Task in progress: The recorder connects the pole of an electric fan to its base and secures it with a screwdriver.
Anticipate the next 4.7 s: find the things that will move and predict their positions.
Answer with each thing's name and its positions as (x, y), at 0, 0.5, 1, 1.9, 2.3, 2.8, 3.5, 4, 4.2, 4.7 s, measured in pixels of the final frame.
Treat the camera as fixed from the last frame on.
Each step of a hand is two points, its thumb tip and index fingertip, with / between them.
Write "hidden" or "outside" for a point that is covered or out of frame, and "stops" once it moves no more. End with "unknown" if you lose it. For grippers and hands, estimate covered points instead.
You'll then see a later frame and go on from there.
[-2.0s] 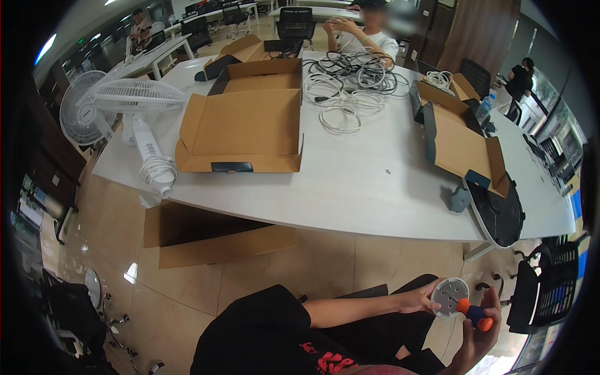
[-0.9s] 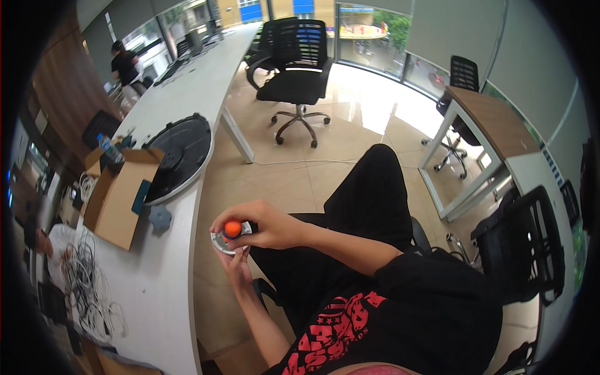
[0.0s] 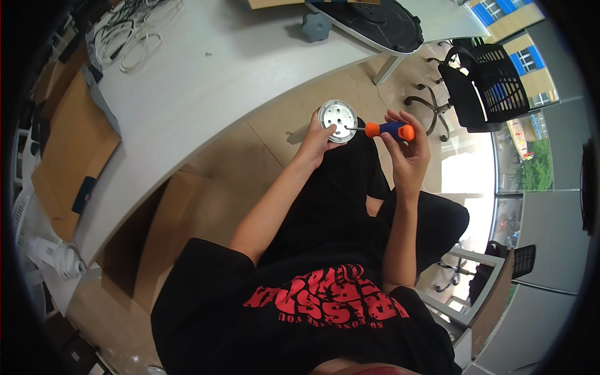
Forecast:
white fan pole with round flange: (337, 121) (336, 121) (336, 122) (335, 123) (334, 123) (334, 123) (328, 125) (312, 118) stops
orange and blue screwdriver: (386, 130) (376, 130) (376, 131) (371, 122) (370, 121) (371, 120) (370, 118) (368, 137) (371, 123) (373, 124)
left hand: (334, 125)/(325, 106) (334, 126)/(327, 107) (334, 127)/(328, 108) (335, 127)/(328, 109) (334, 127)/(327, 110) (333, 129)/(325, 111) (329, 129)/(322, 112) (319, 125)/(312, 106) stops
right hand: (381, 132)/(396, 111) (373, 132)/(389, 111) (373, 134)/(387, 112) (372, 124)/(384, 100) (372, 120)/(387, 101) (378, 120)/(389, 104) (375, 125)/(386, 104) (365, 121)/(373, 111) (360, 120)/(372, 111) (368, 120)/(376, 111)

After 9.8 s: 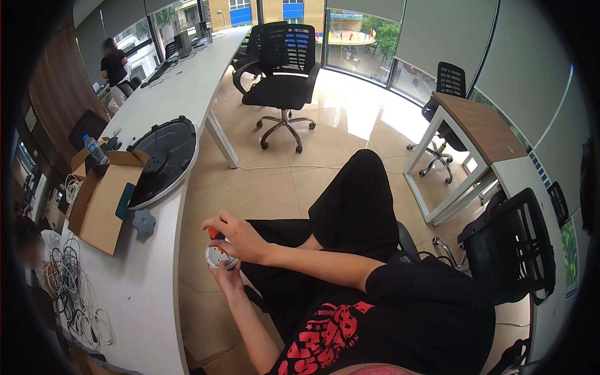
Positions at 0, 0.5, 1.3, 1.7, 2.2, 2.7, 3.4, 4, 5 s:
white fan pole with round flange: (220, 257) (225, 252) (228, 243) (227, 245) (229, 277) (229, 253) (222, 250) stops
orange and blue screwdriver: (216, 234) (218, 237) (182, 235) (119, 283) (114, 293) (112, 285) (210, 212) (224, 213) (224, 214)
small metal screw: (129, 299) (129, 299) (129, 299) (129, 299) (129, 299) (126, 298) (203, 238) (216, 239) (219, 238)
left hand: (226, 261)/(209, 251) (230, 253)/(217, 248) (232, 246)/(218, 244) (230, 242)/(218, 244) (230, 242)/(217, 241) (232, 243)/(220, 242) (226, 251)/(213, 249) stops
right hand: (212, 244)/(207, 229) (223, 239)/(208, 227) (191, 232)/(179, 214) (121, 283)/(111, 271) (115, 296)/(105, 286) (115, 287)/(104, 273) (213, 209)/(209, 191) (226, 209)/(224, 194) (226, 211)/(223, 196)

